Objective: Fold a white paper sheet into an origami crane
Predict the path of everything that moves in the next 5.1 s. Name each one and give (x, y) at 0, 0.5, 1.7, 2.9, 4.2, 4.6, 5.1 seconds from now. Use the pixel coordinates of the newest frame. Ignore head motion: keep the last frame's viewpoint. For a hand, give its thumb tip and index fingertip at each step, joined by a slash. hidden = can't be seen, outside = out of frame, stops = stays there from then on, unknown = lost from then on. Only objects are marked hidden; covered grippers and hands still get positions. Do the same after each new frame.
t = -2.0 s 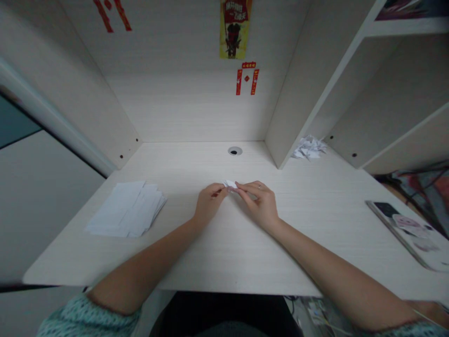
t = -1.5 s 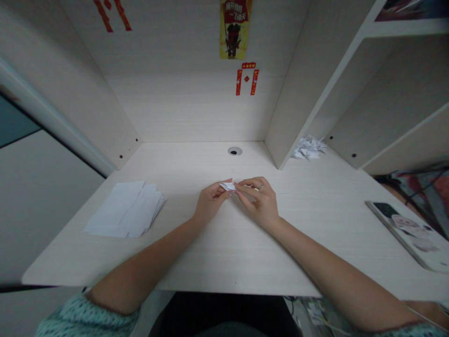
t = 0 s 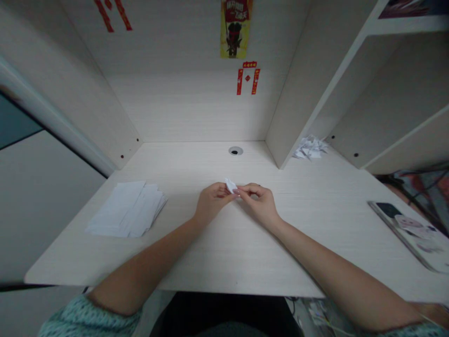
left hand: (239, 196)/(234, 192) (236, 194)/(236, 195) (235, 194)/(234, 197) (230, 188)/(232, 193) stops

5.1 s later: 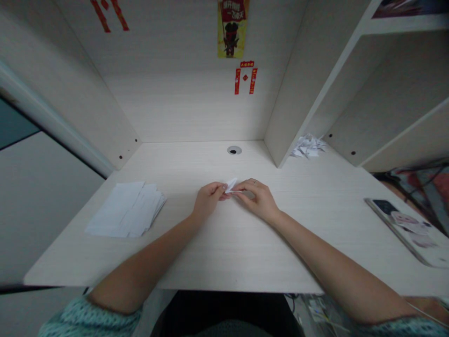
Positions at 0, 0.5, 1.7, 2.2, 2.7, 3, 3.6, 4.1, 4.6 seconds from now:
left hand: (227, 185)/(229, 189) (230, 186)/(230, 190) (233, 192)/(231, 189) stops

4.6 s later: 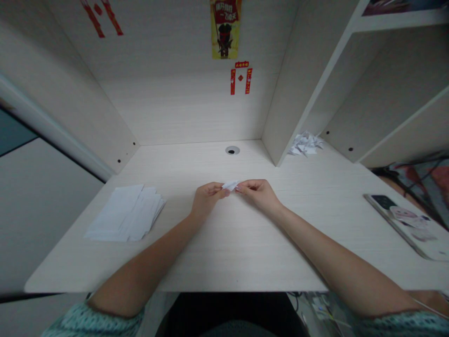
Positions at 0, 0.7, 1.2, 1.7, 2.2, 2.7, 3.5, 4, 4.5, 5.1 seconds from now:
left hand: (230, 191)/(229, 188) (235, 194)/(232, 191) (235, 194)/(236, 193) (232, 194)/(233, 196) stops

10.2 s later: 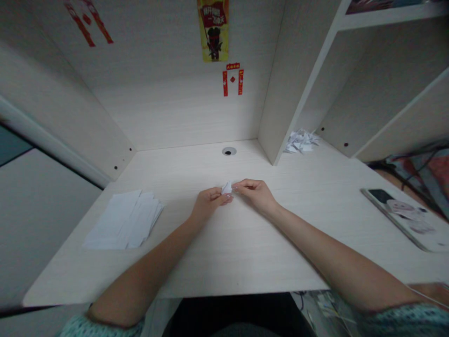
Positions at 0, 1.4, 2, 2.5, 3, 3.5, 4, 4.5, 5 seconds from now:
left hand: (232, 196)/(231, 197) (230, 195)/(224, 188) (225, 190)/(226, 192) (223, 188)/(224, 193) (222, 189)/(223, 191) (218, 186)/(219, 189) (219, 187)/(220, 189) (230, 195)/(230, 194) (229, 193)/(228, 195)
right hand: (235, 187)/(233, 188) (232, 190)/(232, 193) (229, 199)/(229, 199) (226, 202)/(228, 202) (225, 198)/(228, 204) (228, 191)/(230, 197) (230, 191)/(232, 197) (229, 193)/(228, 199) (233, 188)/(231, 186)

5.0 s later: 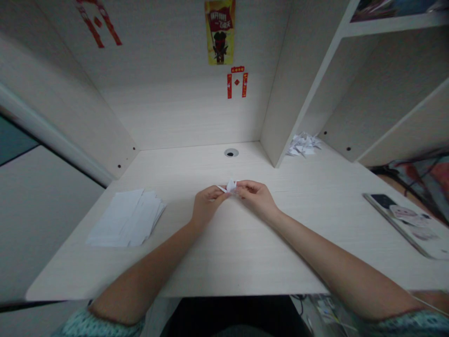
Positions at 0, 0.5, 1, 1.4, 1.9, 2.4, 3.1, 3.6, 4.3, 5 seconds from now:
right hand: (236, 189)/(233, 187) (238, 186)/(237, 188) (240, 184)/(239, 188) (240, 184)/(240, 188) (241, 185)/(239, 188) (242, 181)/(237, 183) (235, 191)/(233, 190) stops

